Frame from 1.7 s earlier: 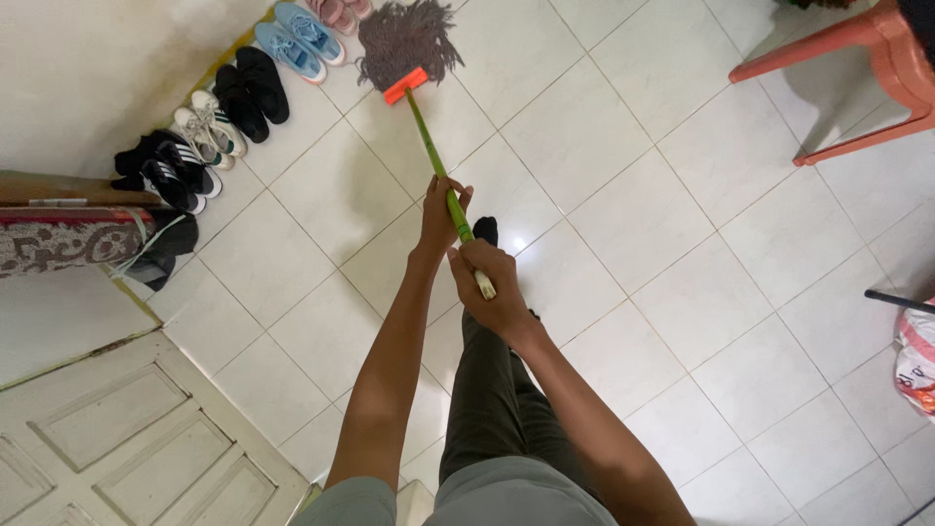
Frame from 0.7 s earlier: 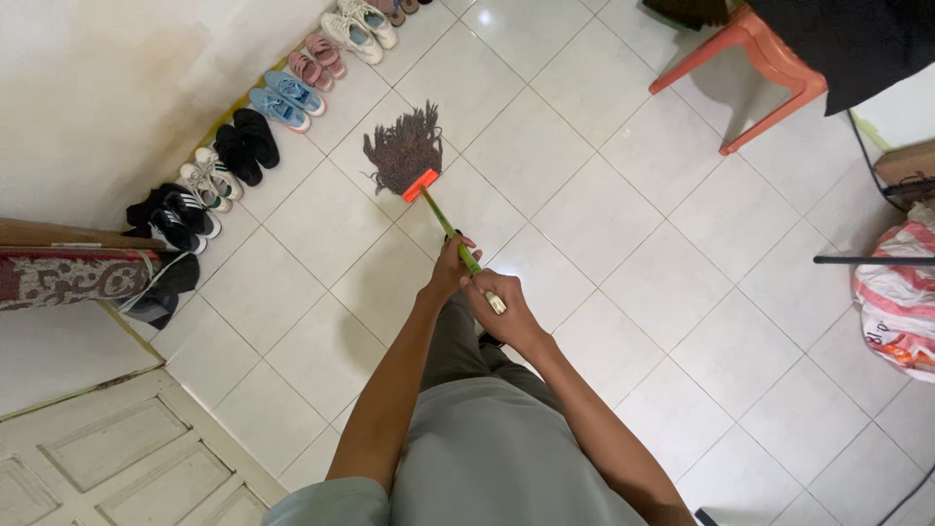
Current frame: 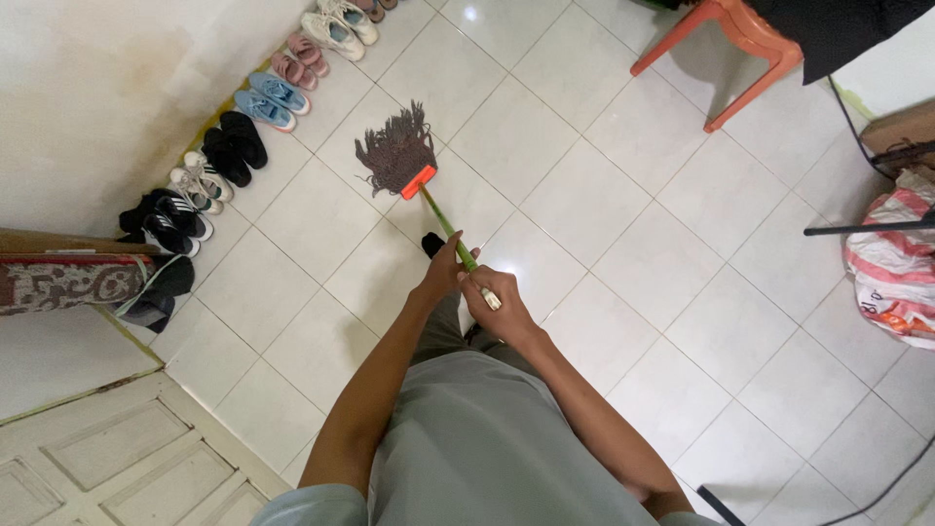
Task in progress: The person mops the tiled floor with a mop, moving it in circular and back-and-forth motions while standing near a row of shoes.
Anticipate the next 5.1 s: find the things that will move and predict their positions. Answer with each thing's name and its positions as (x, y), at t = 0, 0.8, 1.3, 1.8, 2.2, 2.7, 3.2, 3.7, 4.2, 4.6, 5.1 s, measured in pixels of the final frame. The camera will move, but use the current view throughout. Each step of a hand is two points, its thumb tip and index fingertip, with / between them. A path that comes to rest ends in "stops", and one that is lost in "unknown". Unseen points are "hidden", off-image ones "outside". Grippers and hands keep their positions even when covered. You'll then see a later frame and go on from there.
string mop with green handle and orange clamp: (438, 215) (426, 206) (408, 230) (378, 242) (342, 217) (325, 215) (339, 280) (348, 312) (320, 265) (284, 225) (276, 203)
left hand: (479, 255)/(460, 232) (465, 254)/(451, 232) (449, 265)/(445, 252) (428, 286)/(422, 280) (390, 255)/(385, 252) (374, 249)/(370, 247) (393, 311)/(388, 306) (404, 343)/(398, 337) (381, 292)/(377, 290) (343, 248)/(339, 248) (331, 220)/(327, 220)
right hand: (462, 278)/(471, 292) (448, 290)/(457, 304) (423, 290)/(429, 310) (400, 332)/(417, 350) (355, 307)/(373, 319) (342, 301)/(362, 311) (366, 377)/(387, 389) (387, 417)/(408, 432) (366, 351)/(383, 363) (330, 297)/(346, 304) (315, 258)/(333, 264)

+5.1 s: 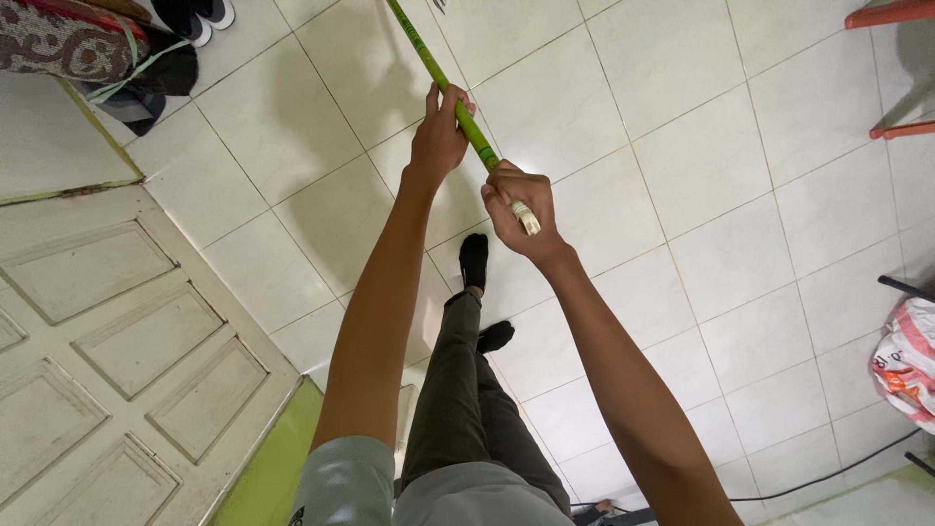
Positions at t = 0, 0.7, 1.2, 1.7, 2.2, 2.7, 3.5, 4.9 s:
string mop with green handle and orange clamp: (428, 61) (460, 165) (467, 170) (449, 93) (444, 45) (453, 45) (577, 174) (601, 181)
left hand: (472, 107)/(464, 103) (509, 227)/(502, 217) (517, 220)/(508, 213) (487, 153)/(480, 146) (479, 101)/(472, 98) (491, 113)/(482, 109) (595, 199)/(584, 193) (636, 214)/(607, 176)
right hand: (488, 189)/(517, 211) (517, 336)/(547, 359) (532, 324)/(550, 358) (498, 247)/(516, 273) (490, 183)/(512, 210) (502, 198)/(528, 224) (681, 303)/(712, 322) (724, 270)/(755, 280)

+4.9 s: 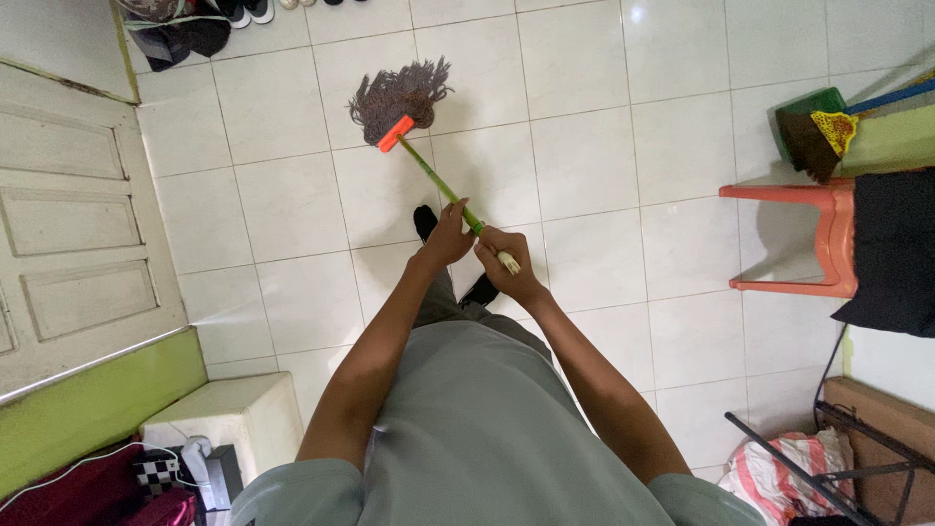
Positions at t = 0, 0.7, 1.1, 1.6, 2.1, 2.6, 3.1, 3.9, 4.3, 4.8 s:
string mop with green handle and orange clamp: (435, 178) (383, 97) (367, 71) (391, 89) (401, 104) (373, 113) (360, 81) (332, 10) outside (304, 11)
left hand: (477, 232)/(465, 198) (436, 170)/(417, 144) (415, 141)/(397, 115) (432, 150)/(419, 126) (393, 168)/(388, 143) (402, 190)/(409, 180) (381, 176)/(388, 174) (350, 95)/(363, 98) (348, 78)/(358, 87) (320, 85)/(328, 96)
right hand: (477, 247)/(494, 259) (427, 191)/(438, 202) (396, 157)/(409, 169) (409, 168)/(423, 183) (401, 167)/(419, 186) (371, 198)/(391, 206) (356, 166)/(376, 179) (339, 104)/(355, 108) (326, 84)/(338, 79) (313, 106)/(333, 114)

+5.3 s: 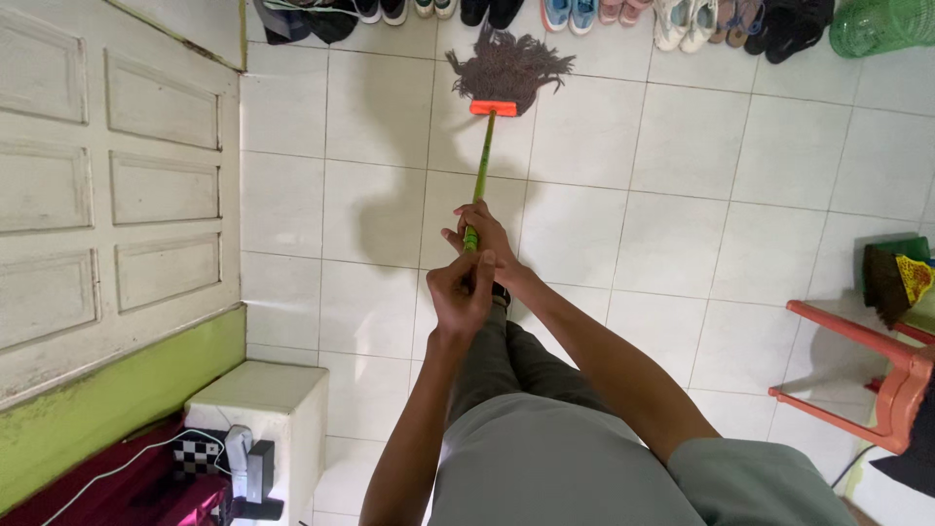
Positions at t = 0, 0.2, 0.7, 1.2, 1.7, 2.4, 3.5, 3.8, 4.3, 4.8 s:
string mop with green handle and orange clamp: (482, 168) (457, 192) (406, 254) (406, 237) (390, 217) (396, 189) (351, 307) (355, 284) (372, 190) (374, 154)
left hand: (487, 254)/(496, 263) (454, 273)/(467, 283) (398, 341)/(407, 348) (454, 328)/(449, 333) (436, 299)/(428, 307) (428, 286)/(422, 301) (384, 401)/(377, 423) (401, 387)/(395, 396) (415, 302)/(407, 315) (414, 268)/(406, 280)
right hand: (445, 233)/(466, 239) (427, 260)/(437, 250) (398, 318)/(392, 296) (405, 272)/(419, 273) (395, 241)/(410, 247) (403, 224)/(416, 226) (366, 320)/(375, 319) (373, 303)/(382, 303) (388, 235)/(398, 240) (386, 208)/(397, 210)

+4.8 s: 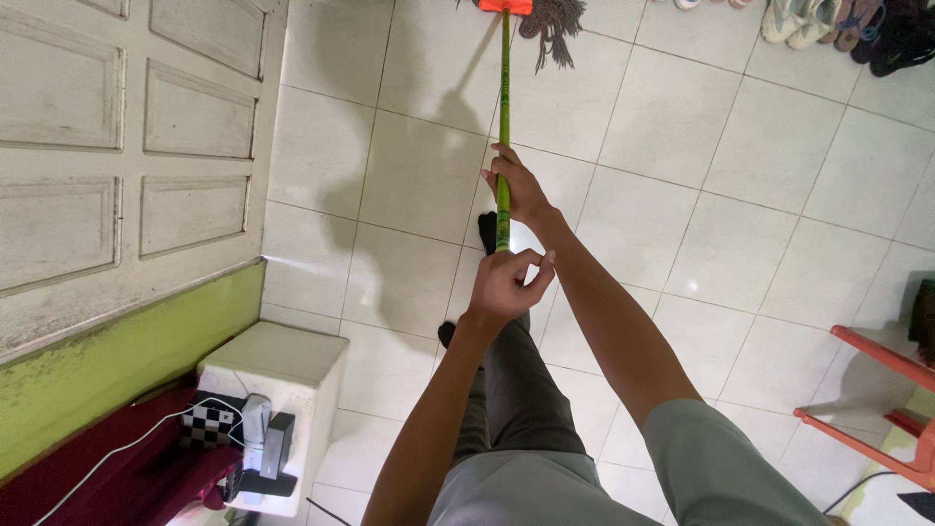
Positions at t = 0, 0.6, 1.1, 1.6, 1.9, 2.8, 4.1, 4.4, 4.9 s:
string mop with green handle and orange clamp: (504, 110) (473, 180) (430, 250) (435, 249) (437, 197) (446, 72) (493, 23) (457, 35) (449, 24)
left hand: (552, 258)/(538, 271) (495, 309)/(493, 330) (458, 369)/(465, 377) (502, 379)/(481, 407) (508, 332)/(498, 346) (524, 195)/(514, 219) (533, 65)/(535, 50) (473, 134)/(484, 85) (462, 116)/(469, 98)
right hand: (485, 177)/(497, 181) (450, 228)/(464, 231) (415, 282)/(434, 283) (433, 283)/(451, 287) (438, 245)/(454, 247) (444, 158)/(460, 159) (545, 130)/(542, 140) (474, 108)/(486, 153) (486, 93)/(478, 151)

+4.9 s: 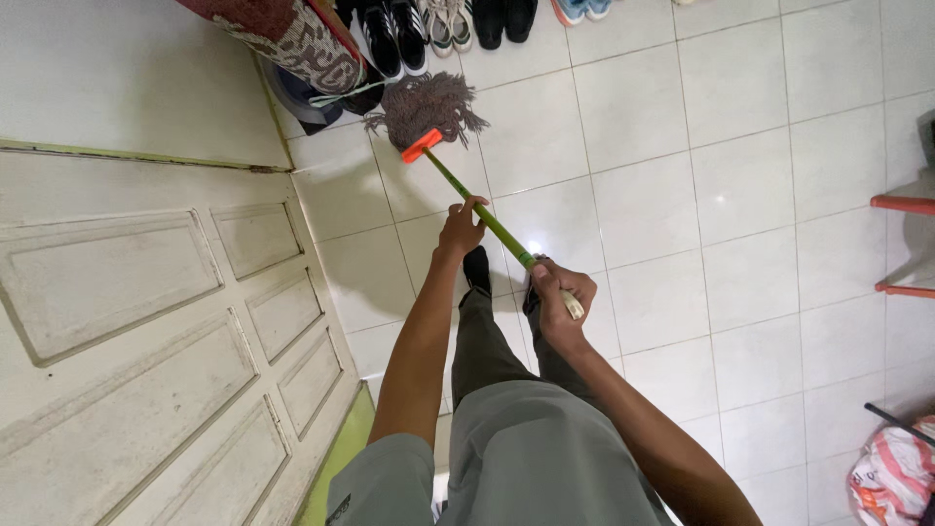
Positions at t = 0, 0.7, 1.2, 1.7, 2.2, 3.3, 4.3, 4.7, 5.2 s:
string mop with green handle and orange clamp: (462, 190) (456, 255) (504, 323) (495, 302) (443, 258) (429, 269) (430, 287) (445, 292) (506, 339)
left hand: (485, 222)/(483, 206) (486, 268)/(481, 257) (527, 315)/(512, 307) (523, 304)/(513, 292) (483, 275)/(460, 251) (477, 283)/(453, 266) (471, 307)/(451, 287) (477, 300)/(458, 282) (525, 340)/(506, 317)
right hand: (540, 267)/(551, 301) (566, 324)/(583, 349) (595, 432)/(616, 452) (604, 417)/(614, 427) (534, 350)/(548, 359) (507, 353)/(518, 362) (496, 395)/(511, 405) (505, 399)/(515, 407) (555, 460)/(573, 469)

